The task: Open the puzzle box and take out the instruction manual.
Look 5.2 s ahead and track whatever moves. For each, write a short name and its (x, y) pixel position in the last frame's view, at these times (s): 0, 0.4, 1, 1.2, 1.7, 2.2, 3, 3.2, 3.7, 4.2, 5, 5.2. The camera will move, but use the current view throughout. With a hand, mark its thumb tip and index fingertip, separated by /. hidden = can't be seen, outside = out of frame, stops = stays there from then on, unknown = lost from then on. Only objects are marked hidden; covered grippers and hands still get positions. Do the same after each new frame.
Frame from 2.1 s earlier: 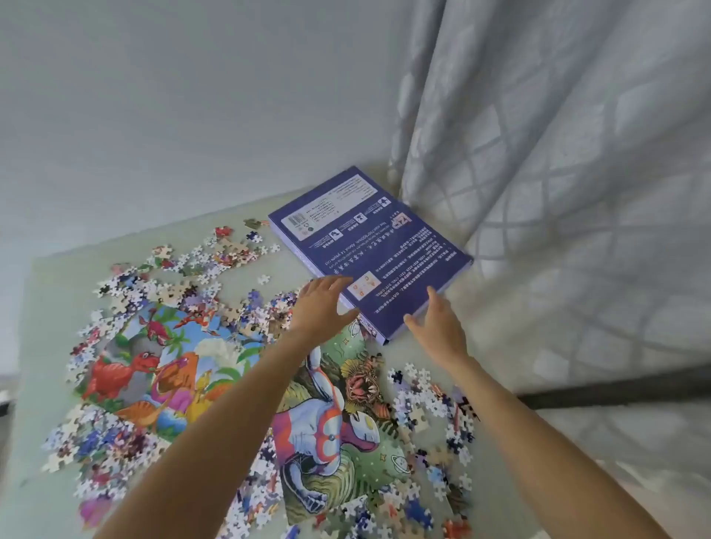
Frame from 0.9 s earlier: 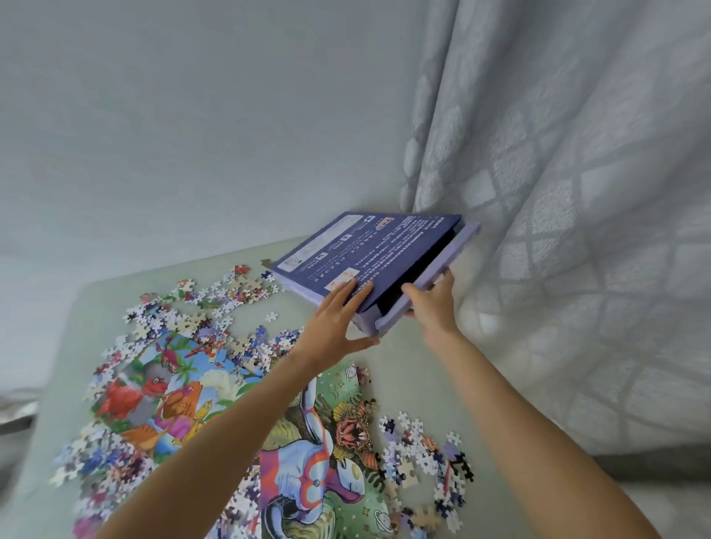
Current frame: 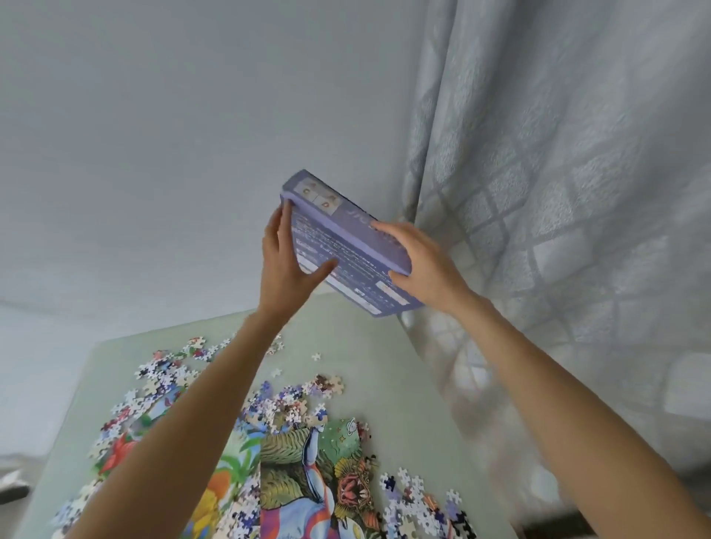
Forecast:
blue puzzle box: (350, 250) (350, 296) (331, 307) (331, 306) (329, 303) (352, 284) (339, 316) (349, 300) (367, 287) (368, 284) (373, 274) (373, 274)
left hand: (339, 259)/(291, 207) (307, 260)/(273, 217) (282, 255)/(252, 237) (265, 235)/(253, 232) (233, 239)/(236, 232) (302, 248)/(266, 221) (286, 269)/(257, 241) (299, 260)/(267, 234) (316, 259)/(280, 231) (321, 252)/(287, 221) (295, 364)/(288, 344) (286, 408)/(270, 384)
right hand: (392, 272)/(376, 223) (386, 263)/(359, 225) (376, 221)/(389, 214) (380, 218)/(396, 196) (418, 237)/(410, 234) (409, 255)/(427, 227) (402, 288)/(420, 263) (412, 279)/(431, 254) (418, 281)/(445, 241) (419, 278)/(440, 233) (355, 360)/(349, 343) (327, 381)/(322, 358)

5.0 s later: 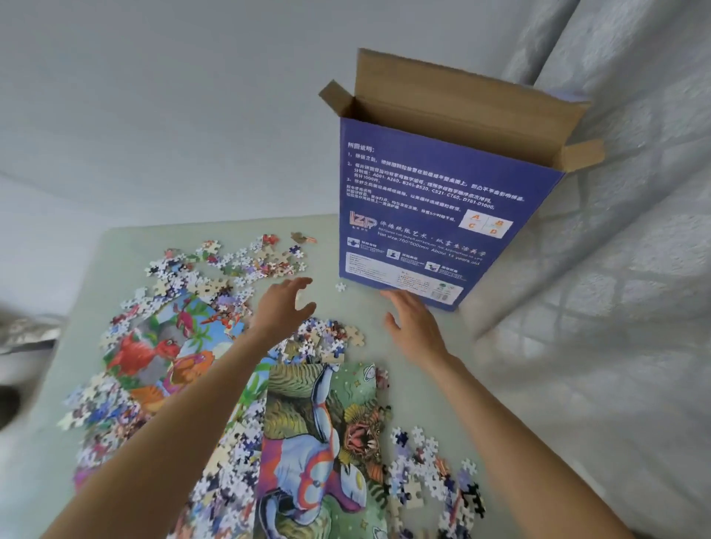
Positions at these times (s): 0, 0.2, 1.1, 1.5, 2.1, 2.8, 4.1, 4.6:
colorful dinosaur picture sheet: (178, 358) (178, 358) (172, 391) (84, 420) (132, 393) (200, 264) hidden hidden
green Ultraman picture sheet: (322, 456) (322, 456) (322, 456) (262, 476) (209, 383) (318, 214) outside (479, 105)
left hand: (314, 301)/(309, 275) (300, 343)/(285, 312) (207, 415)/(148, 387) (142, 402)/(142, 410) (203, 394)/(203, 365) (251, 169)/(255, 165) outside/(406, 15) (370, 122)/(364, 113)
right hand: (387, 310)/(382, 287) (349, 321)/(346, 294) (339, 412)/(365, 376) (318, 379)/(312, 373) (300, 310)/(309, 292) (427, 184)/(445, 176) (621, 24)/(596, 71) (528, 138)/(549, 113)

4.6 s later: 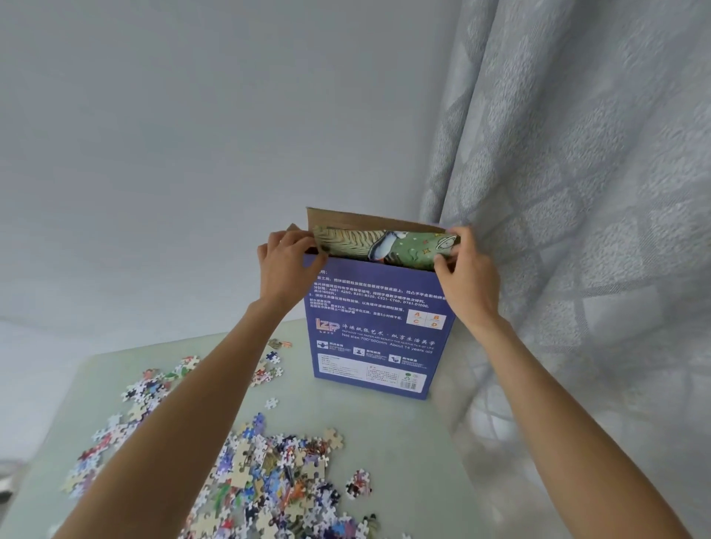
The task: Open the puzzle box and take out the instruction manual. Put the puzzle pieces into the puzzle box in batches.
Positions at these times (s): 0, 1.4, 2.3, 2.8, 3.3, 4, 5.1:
pile of loose puzzle pieces: (261, 483) outside outside (220, 508) (241, 497) (222, 489) (229, 483)
left hand: (322, 251)/(318, 244) outside outside outside outside outside outside/(233, 530)
right hand: (438, 253)/(448, 236) outside outside outside outside outside outside/(270, 501)

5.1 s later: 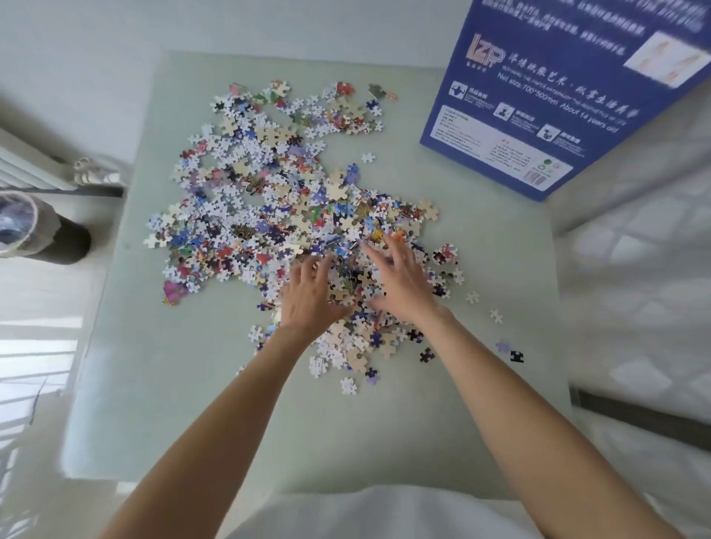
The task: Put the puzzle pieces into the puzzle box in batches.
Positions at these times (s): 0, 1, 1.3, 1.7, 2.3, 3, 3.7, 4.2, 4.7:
blue puzzle box: (561, 72) (561, 72) (561, 72) (561, 72) (561, 72) (561, 72) (561, 72) (573, 46) (549, 54)
handful of puzzle pieces: hidden (334, 267) (327, 261) (309, 258) (395, 121) outside outside hidden hidden
handful of puzzle pieces: hidden (369, 264) (384, 262) (390, 259) (517, 132) outside hidden hidden hidden
left hand: (351, 307)/(329, 252) (335, 273)/(336, 255) (339, 266)/(334, 249) (323, 263)/(318, 245) (416, 112)/(407, 119) outside outside outside outside
right hand: (368, 300)/(365, 241) (357, 277)/(362, 264) (370, 271)/(373, 260) (377, 266)/(376, 251) (497, 138)/(498, 111) outside outside outside outside

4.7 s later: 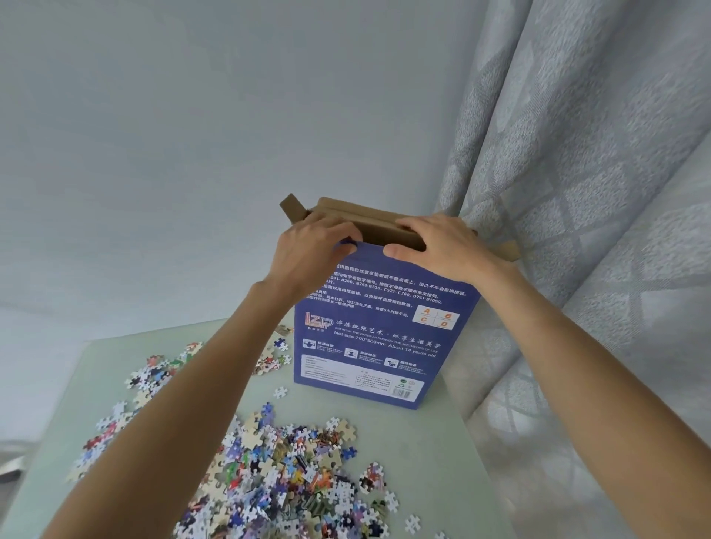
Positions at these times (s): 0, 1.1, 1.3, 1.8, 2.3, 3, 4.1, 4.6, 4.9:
blue puzzle box: (378, 311) (358, 319) stops
handful of puzzle pieces: hidden hidden hidden hidden (254, 535) (241, 534) (232, 420) (320, 225) (336, 247)
handful of puzzle pieces: hidden hidden hidden hidden (286, 519) (270, 508) (315, 375) (391, 230) (384, 245)
left hand: (349, 240)/(355, 237) (323, 257)/(321, 241) (313, 260)/(315, 248) outside/(223, 484) outside/(254, 497) outside/(251, 510) (238, 427)/(239, 404) (321, 235)/(323, 210) (334, 248)/(342, 233)
right hand: (382, 249)/(393, 219) (369, 254)/(371, 224) (359, 276)/(354, 255) (339, 529)/(359, 450) outside/(287, 475) (269, 532)/(270, 491) (297, 386)/(299, 361) (377, 233)/(382, 215) (370, 250)/(373, 233)

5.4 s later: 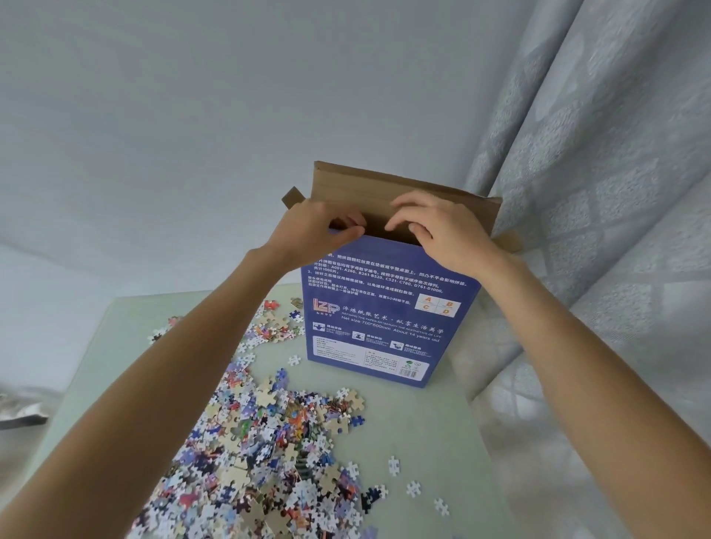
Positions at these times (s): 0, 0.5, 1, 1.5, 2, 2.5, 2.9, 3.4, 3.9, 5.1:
handful of puzzle pieces: hidden hidden (241, 503) (237, 495) (233, 503) (209, 504) (241, 425) (333, 190) (372, 217) hidden
handful of puzzle pieces: hidden hidden (286, 436) (285, 440) (290, 447) (304, 443) (371, 302) (408, 221) (421, 221) hidden
left hand: (359, 228)/(362, 224) (266, 392)/(263, 373) (263, 536)/(243, 460) (254, 507)/(236, 476) (241, 509)/(232, 487) (218, 500)/(212, 489) (246, 425)/(237, 412) (334, 188)/(330, 170) (375, 226)/(380, 203) (268, 477)/(243, 426)
right hand: (413, 223)/(390, 229) (324, 403)/(310, 392) (268, 470)/(279, 400) (280, 457)/(280, 431) (295, 453)/(286, 432) (295, 450)/(300, 427) (360, 309)/(365, 285) (405, 232)/(403, 210) (412, 228)/(411, 205) (318, 458)/(335, 416)

